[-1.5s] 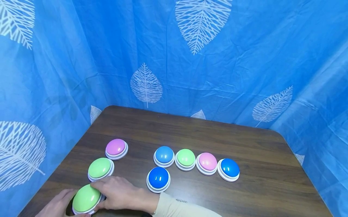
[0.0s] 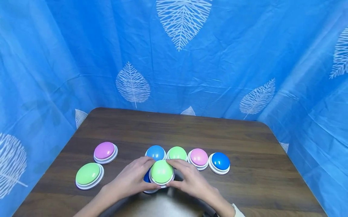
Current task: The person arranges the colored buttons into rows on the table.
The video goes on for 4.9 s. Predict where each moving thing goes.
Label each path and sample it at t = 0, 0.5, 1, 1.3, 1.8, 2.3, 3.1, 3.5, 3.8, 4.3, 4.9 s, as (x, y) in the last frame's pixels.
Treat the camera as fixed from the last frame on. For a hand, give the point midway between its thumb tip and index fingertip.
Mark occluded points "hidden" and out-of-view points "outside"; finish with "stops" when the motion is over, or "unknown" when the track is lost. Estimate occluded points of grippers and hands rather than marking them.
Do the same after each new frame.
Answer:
green button with white base: (162, 173) (176, 174) (176, 178) stops
left hand: (159, 176) (172, 178) (172, 183) (171, 186) (171, 184) (172, 180) (119, 169) (93, 174) (86, 179) stops
right hand: (166, 174) (181, 176) (182, 179) (181, 181) (180, 181) (177, 179) (130, 168) (111, 170) (99, 175) (94, 178) (93, 178)

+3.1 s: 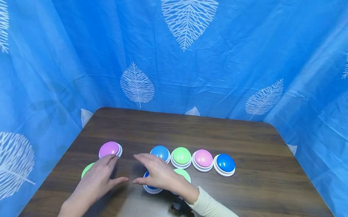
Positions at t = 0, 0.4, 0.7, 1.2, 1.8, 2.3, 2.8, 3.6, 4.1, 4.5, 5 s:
green button with white base: (92, 173) (92, 173) (94, 174) (94, 174) (93, 176) (95, 172) (122, 163) (168, 165) (192, 175) (205, 180) (207, 185)
left hand: (123, 169) (98, 175) (91, 179) (91, 182) (90, 181) (94, 177) (121, 167) (164, 169) (187, 178) (200, 182) (200, 189)
right hand: (134, 169) (116, 171) (104, 175) (99, 178) (98, 178) (99, 173) (125, 163) (172, 167) (198, 178) (211, 182) (212, 187)

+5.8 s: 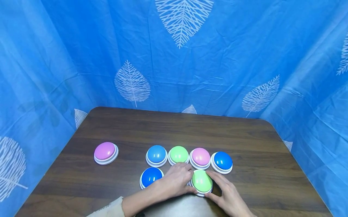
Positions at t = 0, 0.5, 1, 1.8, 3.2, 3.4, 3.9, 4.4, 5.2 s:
pink button with white base: (106, 153) (106, 153) (106, 153) (106, 153) (103, 153) (102, 153) (109, 151) (127, 147) (170, 151)
left hand: (195, 187) (195, 184) (171, 170) (102, 154) (101, 158) (100, 157) (105, 154) (124, 150) (167, 155)
right hand: (206, 184) (205, 183) (179, 170) (116, 154) (106, 154) (106, 153) (112, 150) (130, 146) (175, 152)

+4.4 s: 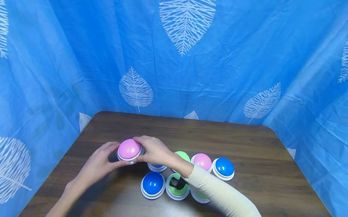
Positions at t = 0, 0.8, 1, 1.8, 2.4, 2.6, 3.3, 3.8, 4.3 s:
pink button with white base: (130, 151) (172, 156) (183, 161) (219, 180) (232, 191) (233, 192) (230, 193) stops
left hand: (126, 154) (169, 160) (181, 164) (214, 183) (223, 195) (223, 197) stops
right hand: (133, 150) (177, 157) (189, 162) (225, 183) (237, 195) (237, 196) (235, 197) stops

